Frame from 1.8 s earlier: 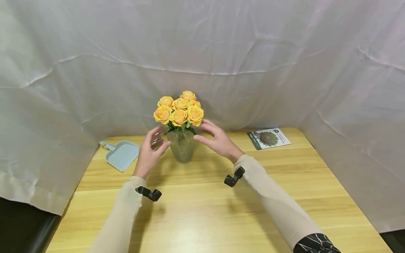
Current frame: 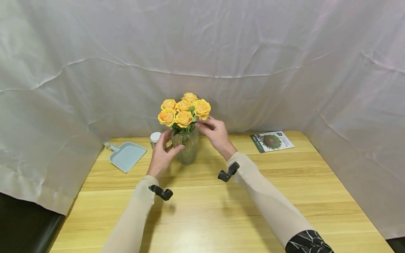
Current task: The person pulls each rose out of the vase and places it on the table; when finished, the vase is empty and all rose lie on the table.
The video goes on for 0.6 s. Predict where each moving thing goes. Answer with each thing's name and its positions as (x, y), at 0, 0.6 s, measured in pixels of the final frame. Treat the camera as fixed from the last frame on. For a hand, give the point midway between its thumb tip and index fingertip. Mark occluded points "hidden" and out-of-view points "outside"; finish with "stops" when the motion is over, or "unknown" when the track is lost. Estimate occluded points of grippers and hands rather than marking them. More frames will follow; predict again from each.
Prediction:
yellow rose: (202, 109) (209, 100)
right hand: (197, 123) (200, 115)

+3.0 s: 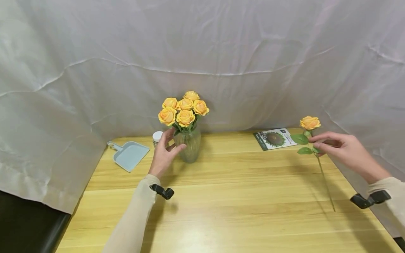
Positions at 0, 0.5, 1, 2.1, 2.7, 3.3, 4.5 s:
yellow rose: (310, 124) (321, 143) (325, 159) (321, 166) stops
right hand: (313, 143) (326, 159) (330, 173) (325, 180) (331, 173) (324, 156) (252, 132)

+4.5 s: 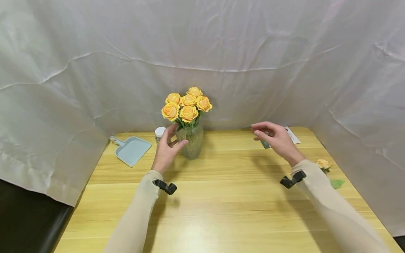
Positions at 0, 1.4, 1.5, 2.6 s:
right hand: (255, 130) (198, 122) (196, 123) (191, 119)

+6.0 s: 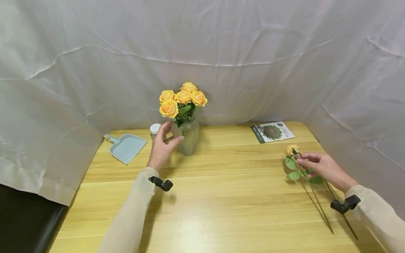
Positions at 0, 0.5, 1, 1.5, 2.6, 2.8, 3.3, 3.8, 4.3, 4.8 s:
yellow rose: (292, 150) (294, 159) (297, 159) (298, 157) stops
right hand: (298, 159) (298, 167) (303, 167) (304, 166) (316, 143) (309, 140) (288, 133) (262, 128) (241, 121) (225, 117)

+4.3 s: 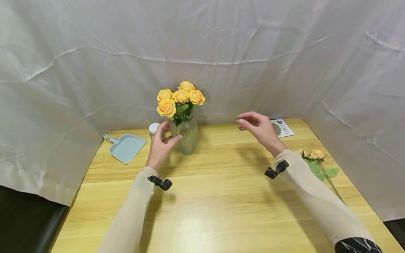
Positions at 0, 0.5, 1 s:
right hand: (239, 119) (223, 116) (212, 116)

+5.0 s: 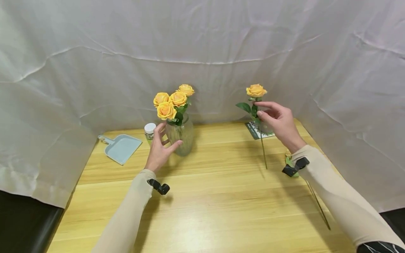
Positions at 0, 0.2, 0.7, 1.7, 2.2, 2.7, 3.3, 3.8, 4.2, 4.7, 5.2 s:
yellow rose: (256, 91) (257, 101) (255, 131) (277, 151) (278, 154) (272, 155) (272, 155) (272, 155) (272, 155) (272, 155) hidden
right hand: (257, 108) (259, 117) (260, 144) (281, 163) (281, 165) (284, 163) (292, 149) (286, 137) (271, 129) (250, 123) (231, 115)

